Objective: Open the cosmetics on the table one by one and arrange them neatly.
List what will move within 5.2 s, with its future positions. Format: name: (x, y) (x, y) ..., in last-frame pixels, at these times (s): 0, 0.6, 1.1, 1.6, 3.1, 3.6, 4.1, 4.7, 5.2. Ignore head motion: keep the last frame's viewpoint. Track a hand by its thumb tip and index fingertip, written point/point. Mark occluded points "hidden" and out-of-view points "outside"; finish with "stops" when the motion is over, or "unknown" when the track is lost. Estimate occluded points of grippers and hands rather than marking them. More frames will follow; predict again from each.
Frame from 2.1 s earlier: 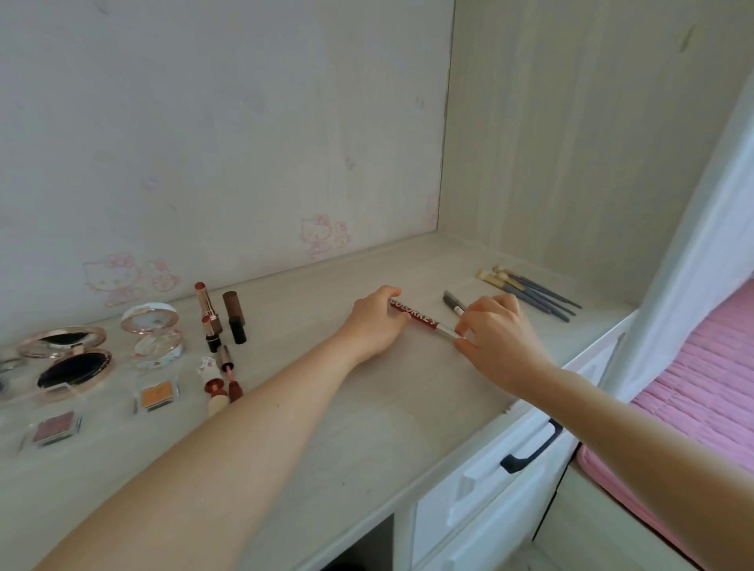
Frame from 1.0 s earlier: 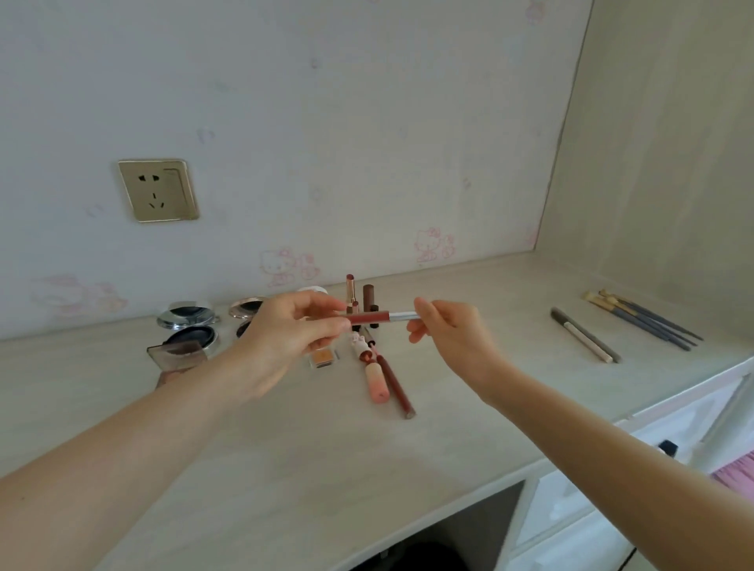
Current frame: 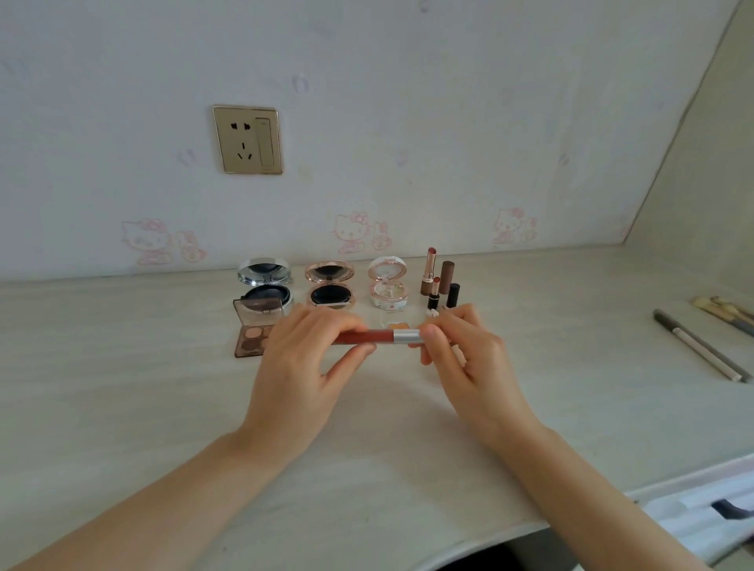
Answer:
red lip gloss with silver applicator cap: (377, 337) (368, 338) (372, 343) (370, 342) (483, 333) (536, 358) (506, 368) (486, 349) (483, 344)
left hand: (370, 342)/(365, 329) (363, 343)/(357, 331) (368, 350)/(361, 335) (364, 347)/(358, 334) (473, 369)/(486, 355) (566, 436)/(562, 382) (553, 422)/(536, 381) (542, 408)/(529, 385) (529, 399)/(534, 374)
right hand: (428, 323)/(420, 356) (413, 334)/(407, 313) (406, 338)/(397, 339) (405, 350)/(402, 331) (516, 278)/(508, 270) (525, 286)/(518, 283) (475, 298)/(467, 298) (456, 300)/(452, 299) (462, 304)/(458, 302)

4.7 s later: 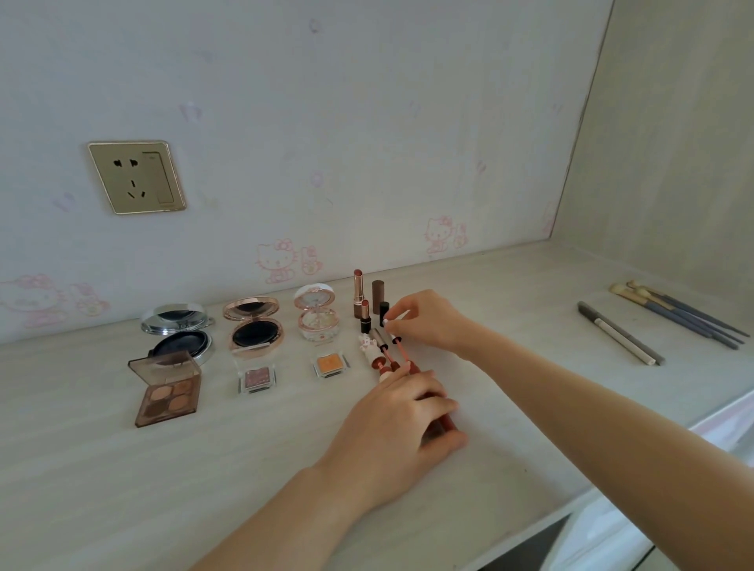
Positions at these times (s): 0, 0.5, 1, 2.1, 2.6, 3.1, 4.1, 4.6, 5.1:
white eyeliner pen: (621, 338) (621, 338) (621, 338) (621, 338) (623, 337) (621, 338) (573, 327) (469, 333) (341, 379)
dark gray eyeliner cap: (587, 313) (587, 313) (587, 313) (587, 313) (592, 312) (597, 316) (515, 307) (418, 300) (300, 321)
left hand: (470, 432)/(461, 405) (456, 425)/(463, 394) (466, 427)/(462, 390) (562, 353)/(567, 341) (606, 316)/(589, 301) (604, 324)/(599, 304) (531, 312)/(539, 310) (429, 311)/(433, 291) (330, 351)/(337, 339)
right hand: (386, 322)/(384, 321) (393, 325)/(391, 323) (401, 326)/(395, 328) (628, 347)/(610, 339) (639, 347)/(632, 341) (636, 348)/(631, 342) (615, 339)/(609, 333) (517, 368)/(502, 357) (380, 419)/(365, 406)

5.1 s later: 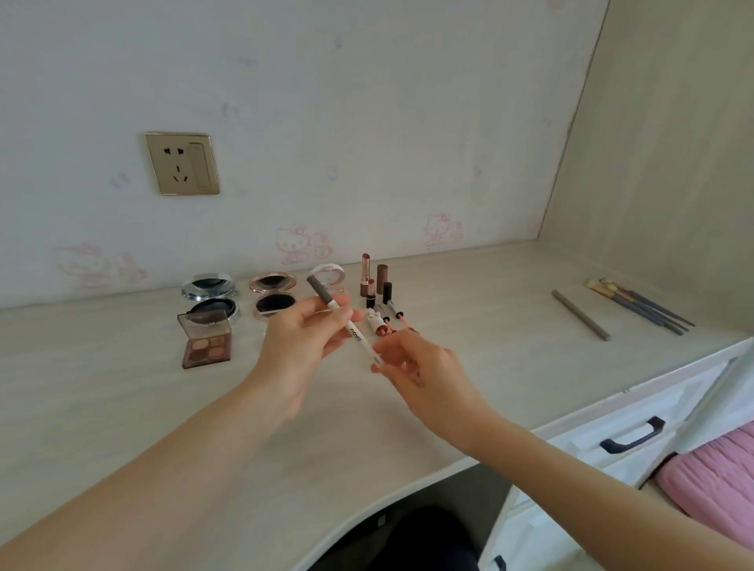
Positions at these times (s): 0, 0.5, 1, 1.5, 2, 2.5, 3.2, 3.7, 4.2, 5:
white eyeliner pen: (353, 331) (328, 326) (320, 347) (322, 354) (321, 356) (313, 362) (315, 348) (342, 326) (409, 322) (450, 342)
dark gray eyeliner cap: (319, 288) (313, 278) (357, 339) (342, 352) (339, 353) (342, 357) (373, 336) (404, 327) (449, 323) (466, 327)
left hand: (346, 309)/(351, 302) (336, 319)/(333, 308) (324, 354)/(333, 340) (331, 352)/(314, 360) (343, 355)/(307, 370) (339, 364)/(298, 375) (302, 352)/(315, 343) (342, 337)/(344, 331) (409, 333)/(422, 322) (472, 330)/(448, 322)
right hand: (383, 363)/(371, 353) (347, 370)/(347, 370) (359, 339)/(358, 313) (351, 351)/(344, 343) (354, 351)/(343, 342) (356, 355)/(344, 346) (384, 343)/(371, 322) (407, 337)/(399, 317) (451, 330)/(447, 314) (478, 343)/(473, 335)

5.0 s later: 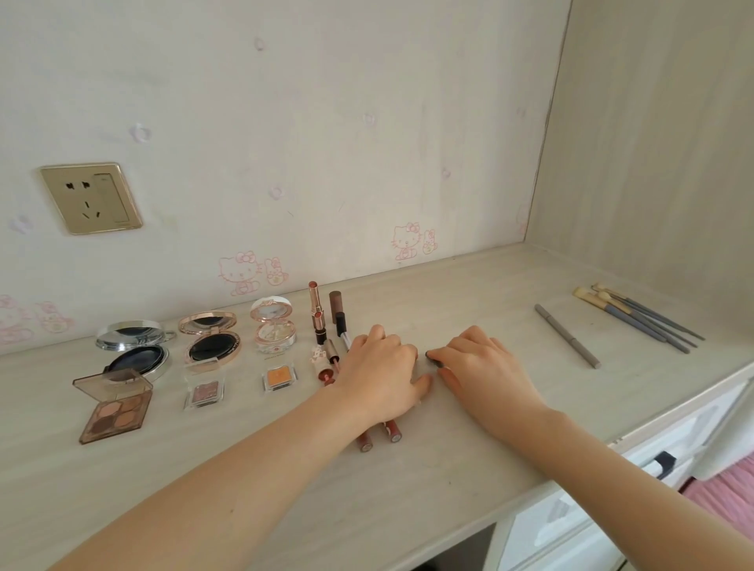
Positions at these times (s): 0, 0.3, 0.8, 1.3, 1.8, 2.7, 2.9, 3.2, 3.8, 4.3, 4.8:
white eyeliner pen: (395, 395) (413, 400) (399, 385) (390, 373) (389, 369) (387, 362) stops
dark gray eyeliner cap: (434, 359) (431, 365) (415, 364) (395, 363) stops
gray eyebrow pencil: (567, 336) (567, 336) (567, 336) (567, 336) (567, 336) (563, 329) (563, 340) (553, 345) (497, 347) (396, 366) (285, 364)
left hand: (434, 369)/(410, 357) (431, 374)/(414, 357) (419, 394)/(401, 369) (404, 385)/(380, 381) (437, 353)/(437, 343) (553, 325)/(544, 303) (553, 333)/(544, 317) (516, 327)/(524, 327) (455, 335)/(461, 331) (350, 372)/(354, 363) (236, 339)/(241, 337)
right hand: (445, 381)/(438, 372) (439, 376)/(430, 369) (421, 368)/(411, 361) (400, 366)/(392, 355) (459, 353)/(447, 328) (585, 346)/(577, 344) (589, 352)/(573, 344) (592, 351)/(578, 340) (541, 357)/(543, 352) (456, 375)/(448, 370) (338, 403)/(331, 390)

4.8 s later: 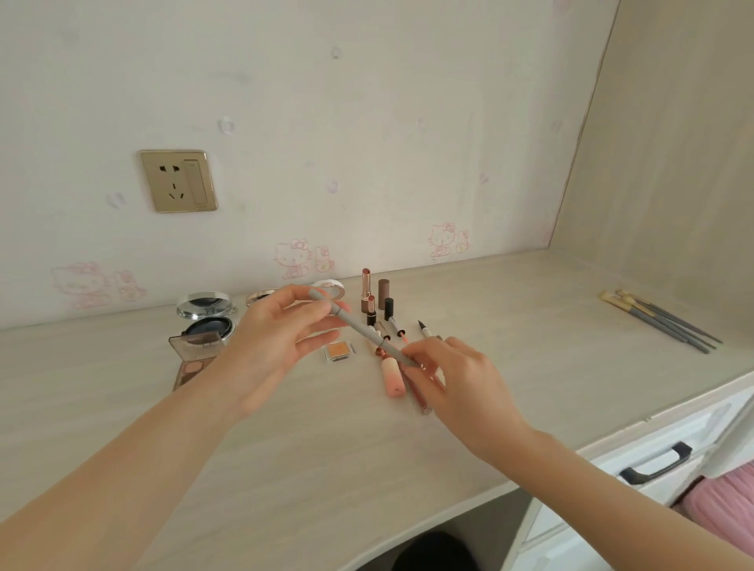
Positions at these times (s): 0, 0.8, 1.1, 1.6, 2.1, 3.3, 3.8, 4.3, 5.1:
gray eyebrow pencil: (366, 331) (301, 329) (318, 362) (319, 382) (321, 383) (323, 342) (375, 370) (483, 358) (486, 363)
light gray pencil cap: hidden hidden (359, 356) (346, 381) (349, 381) (359, 369) (433, 342) (502, 341) (502, 355)
left hand: (327, 307)/(332, 304) (315, 317)/(327, 305) (324, 362)/(340, 353) (339, 381)/(316, 395) (338, 393)/(324, 391) (319, 367)/(327, 362) (387, 364)/(398, 345) (502, 354)/(491, 329) (511, 350)/(487, 345)
right hand: (407, 368)/(400, 357) (331, 374)/(333, 364) (348, 366)/(340, 340) (350, 379)/(346, 370) (362, 380)/(351, 366) (369, 371)/(353, 367) (444, 354)/(430, 341) (507, 349)/(498, 339) (509, 364)/(498, 346)

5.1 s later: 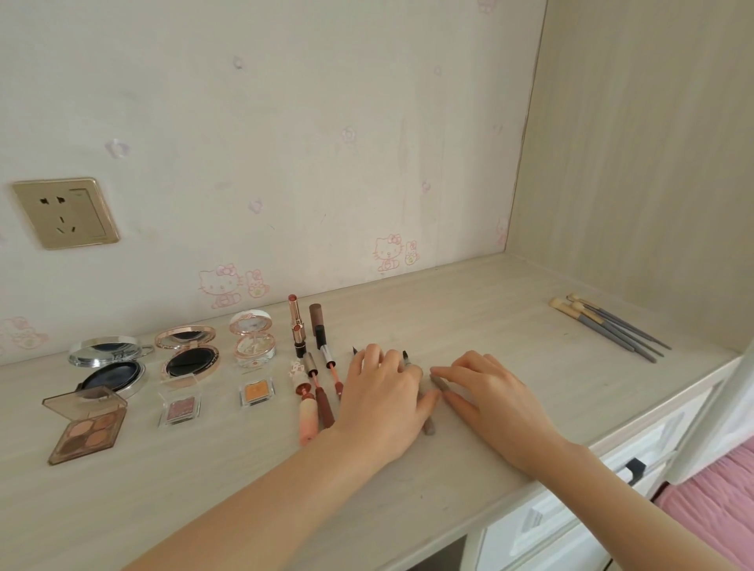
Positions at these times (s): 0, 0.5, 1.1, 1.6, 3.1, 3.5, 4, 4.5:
gray eyebrow pencil: (419, 394) (425, 394) (402, 388) (385, 385) (379, 372) stops
light gray pencil cap: (439, 383) (437, 383) (408, 371) (392, 373) (381, 374) stops
gray-handled makeup brush with wide pale bristles: (596, 326) (596, 326) (596, 326) (596, 326) (596, 326) (596, 326) (595, 340) (567, 284)
gray-handled makeup brush with small pale tip: (620, 321) (620, 321) (620, 321) (620, 321) (620, 321) (631, 310) (611, 314) (654, 309)
left hand: (439, 382)/(420, 374) (436, 413)/(437, 379) (424, 398)/(413, 365) (407, 394)/(397, 363) (560, 336)/(563, 332) (584, 305)/(565, 310) (592, 318)/(573, 312) (569, 288)/(551, 290)
right hand: (444, 393)/(432, 373) (442, 388)/(432, 380) (413, 377)/(403, 373) (391, 373)/(384, 365) (619, 323)/(607, 320) (625, 305)/(623, 302) (624, 313)/(614, 311) (634, 301)/(635, 306)

